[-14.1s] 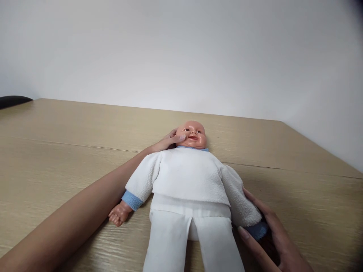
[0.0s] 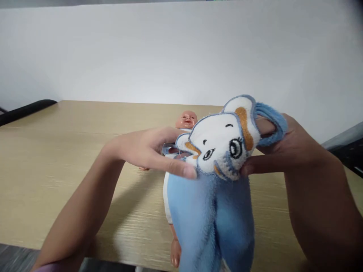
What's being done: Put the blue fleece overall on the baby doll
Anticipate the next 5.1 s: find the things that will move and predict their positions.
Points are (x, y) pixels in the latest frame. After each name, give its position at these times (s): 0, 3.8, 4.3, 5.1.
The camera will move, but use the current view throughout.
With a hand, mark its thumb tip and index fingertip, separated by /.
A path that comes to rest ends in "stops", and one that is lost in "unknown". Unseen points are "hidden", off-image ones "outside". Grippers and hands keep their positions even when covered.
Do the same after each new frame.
blue fleece overall: (216, 185) (214, 184) (193, 210) (192, 175)
left hand: (195, 185)/(193, 166) (185, 173)/(181, 184) (187, 215)/(178, 193) (175, 176)/(174, 167)

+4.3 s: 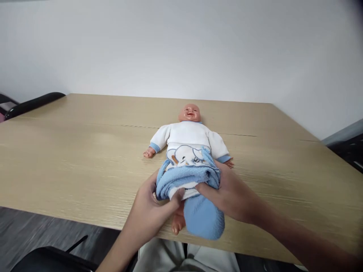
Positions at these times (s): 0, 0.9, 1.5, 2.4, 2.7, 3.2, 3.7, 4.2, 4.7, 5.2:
blue fleece overall: (192, 187) (192, 160) (196, 203) (189, 200) (188, 190) (189, 176) (195, 179) (201, 182) (204, 181) (205, 182)
left hand: (186, 190)/(179, 174) (177, 161)/(176, 154) (177, 203)/(178, 195) (177, 202)/(172, 190) (171, 191)/(168, 182) (170, 174)/(172, 172) (170, 175)/(172, 160) (207, 163)/(194, 159) (208, 177)/(209, 170) (214, 172)/(217, 171)
right hand: (193, 183)/(188, 170) (192, 151)/(194, 149) (193, 190)/(199, 190) (192, 201)/(192, 193) (191, 193)/(190, 181) (191, 188)/(191, 177) (203, 180)/(200, 163) (214, 165)/(208, 159) (222, 167)/(213, 164) (224, 187)/(217, 186)

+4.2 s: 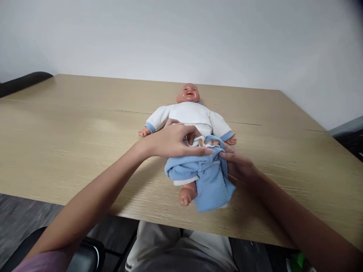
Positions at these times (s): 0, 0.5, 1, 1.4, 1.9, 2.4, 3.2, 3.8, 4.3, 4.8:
blue fleece overall: (201, 171) (206, 170) (206, 171) (210, 173) (211, 167) (210, 164) (207, 162) (206, 160) stops
left hand: (210, 152)/(195, 147) (210, 166)/(211, 158) (217, 161)/(220, 160) (209, 169)/(208, 166) (205, 171)/(206, 165) (201, 170)/(210, 165) (210, 164)/(218, 160) (197, 172)/(221, 158) (206, 165)/(221, 152) (213, 166)/(220, 158)
right hand: (217, 153)/(210, 147) (226, 155)/(215, 152) (227, 177)/(218, 175) (230, 164)/(215, 163) unknown

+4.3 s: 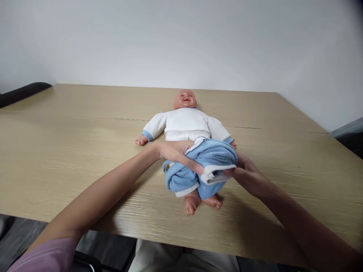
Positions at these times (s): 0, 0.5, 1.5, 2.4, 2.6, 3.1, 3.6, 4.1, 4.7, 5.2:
blue fleece overall: (202, 166) (204, 168) (212, 194) (207, 195) (207, 193) (203, 192) (204, 189) (203, 181) (198, 178) (187, 167)
left hand: (204, 176)/(220, 160) (212, 177)/(219, 167) (209, 189)/(207, 173) (202, 195)/(208, 168) (202, 192)/(202, 166) (196, 189)/(199, 164) (196, 192)/(201, 163) (200, 193)/(197, 164) (192, 187)/(196, 171) (175, 158)/(172, 154)
right hand: (222, 169)/(216, 161) (219, 167)/(218, 167) (216, 202)/(217, 181) (213, 199)/(211, 185) (210, 199)/(209, 183) (206, 204)/(203, 189) (199, 198)/(203, 182) (212, 187)/(219, 171) (215, 190)/(215, 176) (215, 154)/(212, 155)

